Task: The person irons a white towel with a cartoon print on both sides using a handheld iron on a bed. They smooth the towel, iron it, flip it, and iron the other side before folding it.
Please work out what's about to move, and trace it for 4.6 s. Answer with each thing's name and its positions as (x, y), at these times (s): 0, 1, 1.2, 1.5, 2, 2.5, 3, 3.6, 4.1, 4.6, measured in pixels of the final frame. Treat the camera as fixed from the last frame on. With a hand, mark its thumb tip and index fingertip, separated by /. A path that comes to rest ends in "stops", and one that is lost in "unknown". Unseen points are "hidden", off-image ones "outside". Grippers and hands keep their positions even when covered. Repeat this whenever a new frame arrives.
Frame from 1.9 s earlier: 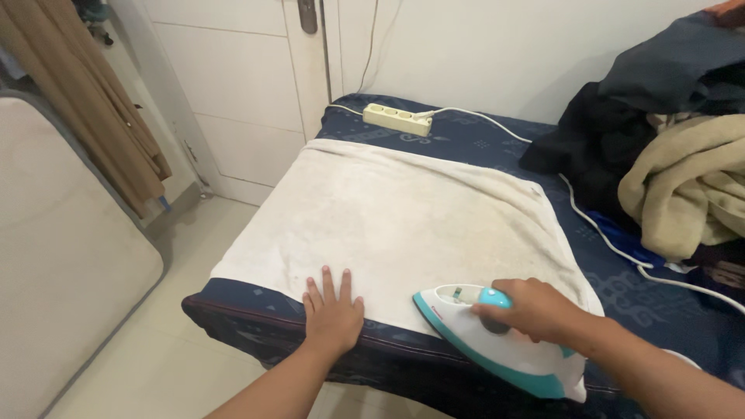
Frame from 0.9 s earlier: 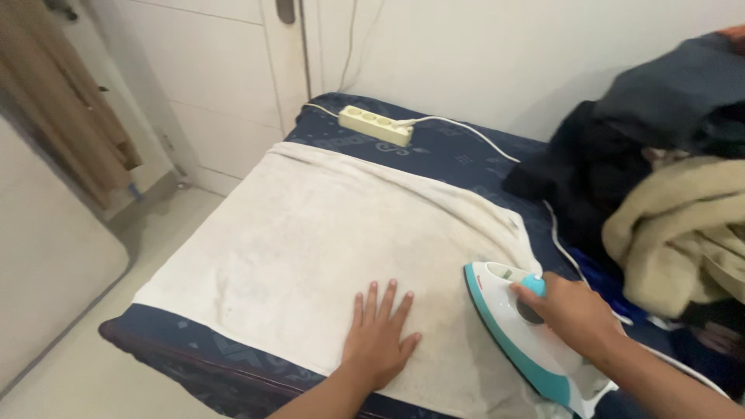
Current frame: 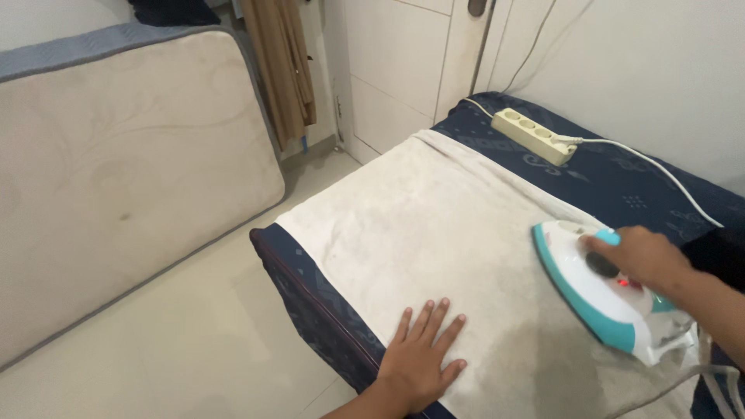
white and teal iron: (603, 285) (562, 223) (550, 224) (477, 262) (491, 195) (509, 228) (552, 292) (596, 268) (571, 253) (571, 253)
white towel with cartoon print: (466, 268) (466, 268) (466, 268) (466, 268) (466, 268) (466, 268) (466, 268) (466, 268) (464, 241) (467, 237)
left hand: (462, 360)/(459, 315) (377, 287)/(368, 253) (371, 279)/(361, 249) (349, 254)/(336, 232) (305, 243)/(300, 226) (308, 239)/(302, 226) (347, 220)/(338, 203) (390, 138)/(390, 127) (420, 131)/(424, 128) (429, 139)/(430, 137)
right hand: (583, 244)/(615, 266) (547, 191)/(577, 204) (534, 199)/(565, 208) (463, 240)/(485, 248) (479, 170)/(505, 172) (497, 202)/(521, 212) (540, 276)/(567, 282) (589, 231)/(616, 250) (533, 186)/(539, 188) (516, 184)/(525, 190)

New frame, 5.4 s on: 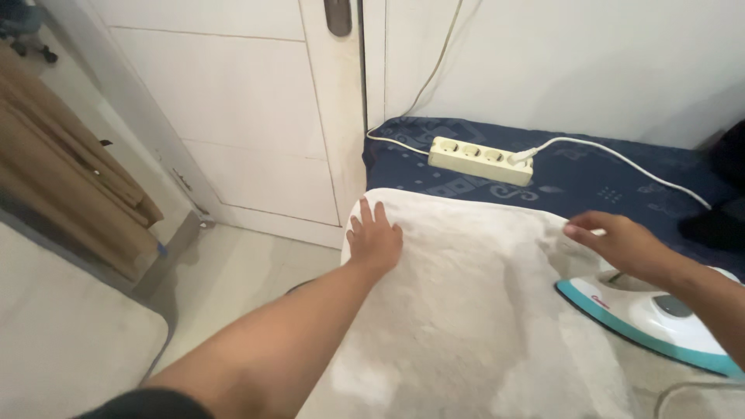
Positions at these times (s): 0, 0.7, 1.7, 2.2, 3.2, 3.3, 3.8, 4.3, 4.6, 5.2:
white and teal iron: (658, 317) (655, 355) (542, 241) (571, 406) outside outside outside outside (546, 311) outside
white towel with cartoon print: (495, 320) (507, 415) stops
left hand: (397, 229)/(377, 203) (398, 385)/(369, 342) outside outside outside outside outside outside outside outside
right hand: (568, 233)/(571, 231) (668, 349)/(672, 322) (522, 221)/(548, 212) (568, 397)/(567, 351) outside outside outside outside (528, 287)/(553, 280) outside

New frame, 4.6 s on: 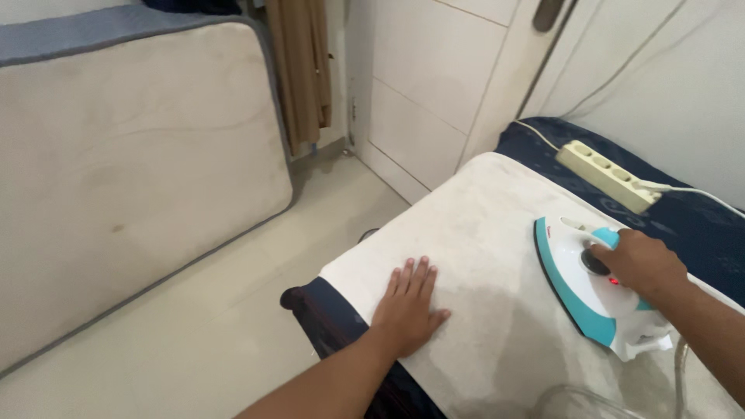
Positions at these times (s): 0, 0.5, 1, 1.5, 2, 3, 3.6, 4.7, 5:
white and teal iron: (594, 279) (496, 336) (508, 226) (513, 228) (502, 213) (589, 303) outside outside outside
left hand: (448, 308)/(432, 264) (394, 290)/(374, 254) (364, 287)/(344, 252) (375, 253)/(358, 235) (417, 236)/(402, 206) (499, 279)/(491, 241) (577, 358)/(574, 308) (570, 401)/(558, 343) (499, 370)/(493, 322)
right hand: (589, 251)/(614, 262) (496, 317)/(510, 308) (503, 206)/(525, 193) (509, 207)/(531, 197) (501, 197)/(520, 187) (597, 283)/(625, 283) outside outside outside

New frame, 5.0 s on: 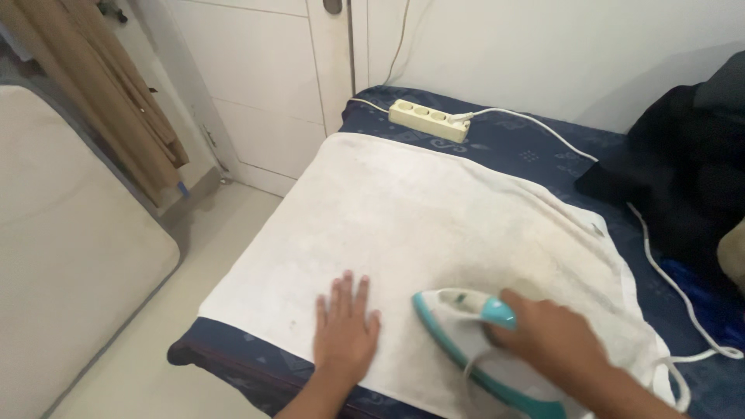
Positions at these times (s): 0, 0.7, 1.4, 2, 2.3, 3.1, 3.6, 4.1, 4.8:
white and teal iron: (491, 347) (539, 399) (358, 375) (481, 364) (534, 351) (391, 338) (537, 317) (437, 257) (478, 252)
left hand: (376, 313)/(361, 276) (287, 313)/(276, 278) (221, 318)/(223, 286) (228, 317)/(223, 285) (232, 310)/(222, 285) (323, 270)/(307, 247) (408, 311)/(391, 270) (399, 306)/(372, 268) (402, 305)/(377, 268)
right hand: (487, 328)/(503, 311) (534, 361)/(563, 364) (361, 351)/(379, 334) (475, 326)/(505, 338) (528, 314)/(556, 335) (394, 313)/(418, 303) (535, 293)/(556, 286) (439, 242)/(451, 228) (478, 230)/(494, 221)

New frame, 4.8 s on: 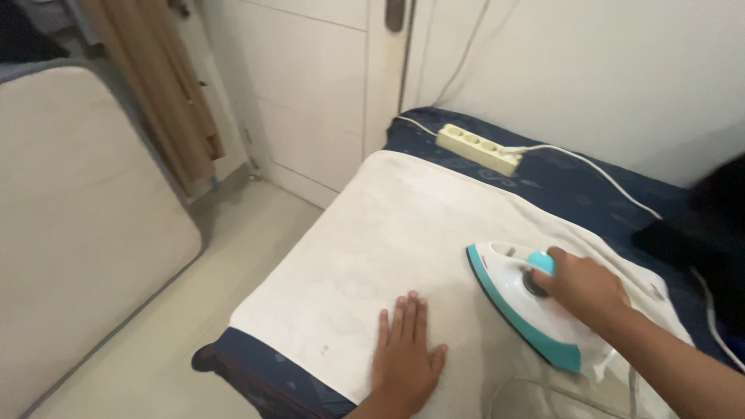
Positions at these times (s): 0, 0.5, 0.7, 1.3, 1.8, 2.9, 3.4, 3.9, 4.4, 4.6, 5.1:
white and teal iron: (533, 303) outside outside outside outside outside outside stops
white towel with cartoon print: (448, 285) (448, 285) (448, 285) (448, 285) (466, 303) (434, 305) (420, 305) (382, 278) (414, 248) (415, 248) (423, 240)
left hand: (442, 347)/(418, 302) (438, 359)/(421, 310) (438, 361)/(422, 312) outside (602, 416)/(592, 418) (579, 367)/(586, 365) (573, 395)/(581, 364) (438, 331)/(435, 315) (332, 298)/(333, 296) (341, 273)/(336, 272) (324, 273)/(317, 263)
right hand: (535, 278)/(552, 269) outside/(717, 417) outside outside outside outside (609, 361)/(605, 370) (562, 222)/(552, 223) (557, 193)/(613, 163) (405, 269)/(408, 245) (358, 257)/(362, 247)

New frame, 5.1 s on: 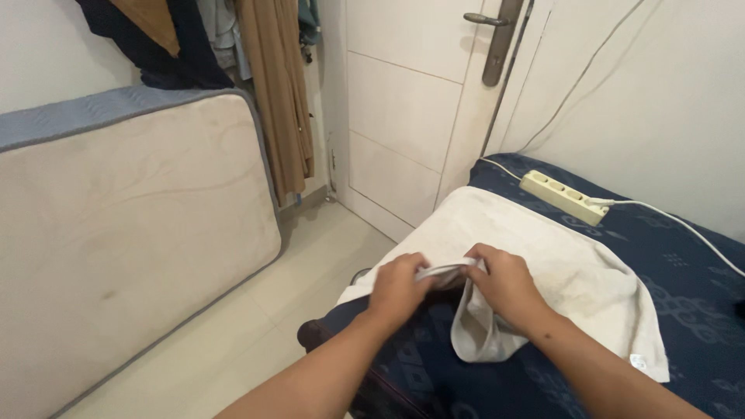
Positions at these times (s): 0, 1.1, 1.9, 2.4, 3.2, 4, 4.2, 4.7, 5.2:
white towel with cartoon print: (512, 268) (507, 286) (515, 303) (529, 307) (525, 298) (509, 285) (515, 272) (649, 255) (671, 210)
left hand: (428, 279)/(422, 269) (307, 218)/(306, 216) (486, 201)/(491, 203) (507, 237)/(507, 232) (509, 270)/(506, 264) (485, 273)/(479, 254) (431, 268)/(430, 256) (389, 233)/(394, 235) (429, 28)/(442, 38)
right hand: (464, 268)/(466, 261) (569, 361)/(572, 363) (633, 356)/(630, 341) (542, 351)/(595, 354) (558, 368)/(552, 354) (527, 257)/(519, 243) (576, 213)/(570, 206) outside outside

